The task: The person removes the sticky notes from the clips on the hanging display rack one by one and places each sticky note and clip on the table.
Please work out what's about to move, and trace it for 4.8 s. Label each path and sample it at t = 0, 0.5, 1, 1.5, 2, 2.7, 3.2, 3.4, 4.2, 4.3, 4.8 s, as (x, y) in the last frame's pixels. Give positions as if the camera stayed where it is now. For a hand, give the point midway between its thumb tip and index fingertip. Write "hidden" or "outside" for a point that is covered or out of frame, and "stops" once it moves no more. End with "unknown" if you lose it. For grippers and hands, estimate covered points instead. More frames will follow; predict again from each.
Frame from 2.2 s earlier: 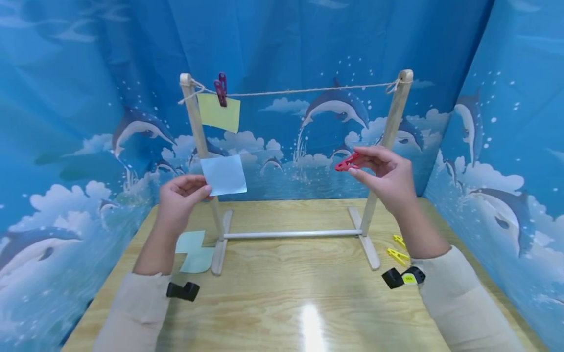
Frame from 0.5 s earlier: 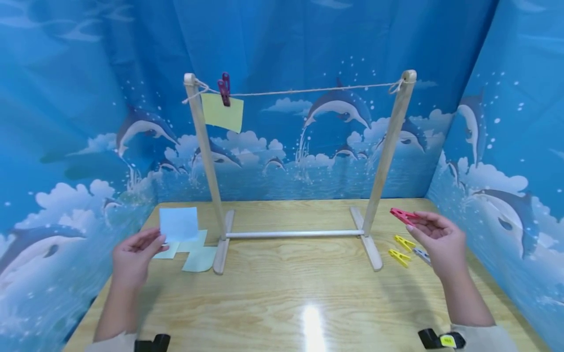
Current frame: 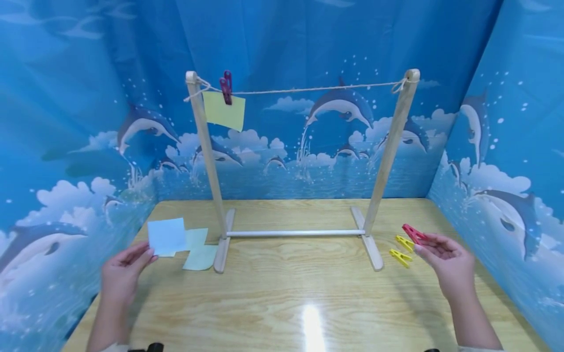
blue sticky note: (167, 236) (165, 248) (169, 256) (171, 259) (168, 262) (173, 265) stops
red clothespin: (414, 235) (418, 250) (417, 259) (419, 268) stops
left hand: (151, 244) (151, 257) (153, 267) (156, 269) (151, 270) (148, 267) (153, 260) (156, 257) (165, 246) (166, 244) (177, 237)
right hand: (418, 241) (422, 255) (421, 264) (423, 272) (427, 274) (427, 271) (422, 256) (418, 251) (409, 243) (408, 242) (398, 233)

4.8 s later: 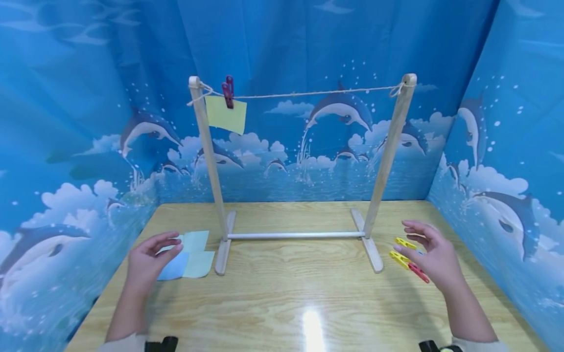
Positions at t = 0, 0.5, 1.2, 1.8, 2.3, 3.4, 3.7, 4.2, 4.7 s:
left hand: (179, 239) (189, 229) (206, 206) (219, 193) (226, 179) (244, 154) (247, 148) (239, 133) (235, 130)
right hand: (398, 235) (388, 222) (371, 202) (361, 186) (348, 171) (293, 131) (276, 116) (248, 91) (234, 85)

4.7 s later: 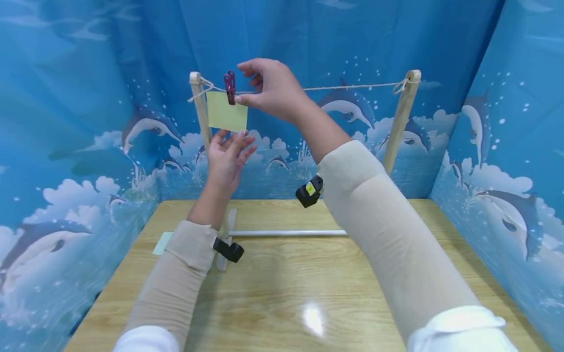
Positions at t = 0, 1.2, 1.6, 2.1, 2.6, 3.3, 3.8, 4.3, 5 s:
yellow sticky note: (227, 111) (225, 115) (223, 114) (220, 123) (206, 131) (221, 139) (235, 152) (234, 163) (227, 178)
purple clothespin: (230, 88) (232, 91) (237, 95) (237, 80) (250, 86) (267, 119) (282, 141) (300, 162) (327, 183)
left hand: (237, 126) (232, 130) (230, 130) (230, 133) (222, 134) (230, 153) (232, 164) (222, 175) (212, 187)
right hand: (235, 81) (229, 84) (234, 86) (240, 71) (254, 78) (270, 112) (283, 136) (303, 157) (332, 178)

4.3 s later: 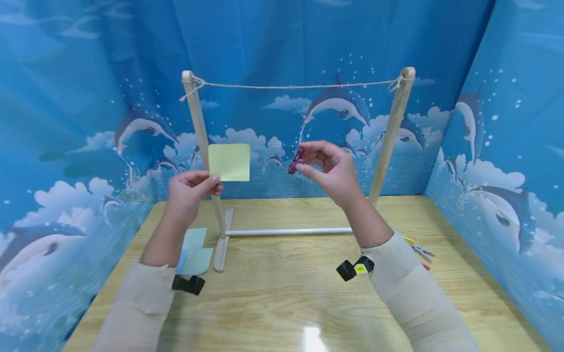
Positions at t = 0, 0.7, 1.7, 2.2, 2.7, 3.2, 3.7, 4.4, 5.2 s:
yellow sticky note: (229, 162) (222, 177) (203, 201) (193, 216) (172, 236) (152, 247) (134, 254) (133, 263) (141, 268)
purple clothespin: (296, 160) (323, 181) (349, 200) (360, 211) (371, 224) (384, 234) (398, 244) (402, 262) (401, 268)
left hand: (218, 174) (207, 187) (189, 209) (177, 224) (156, 244) (137, 257) (119, 265) (115, 273) (124, 278)
right hand: (299, 155) (329, 176) (357, 199) (369, 213) (379, 226) (391, 239) (405, 250) (409, 266) (407, 272)

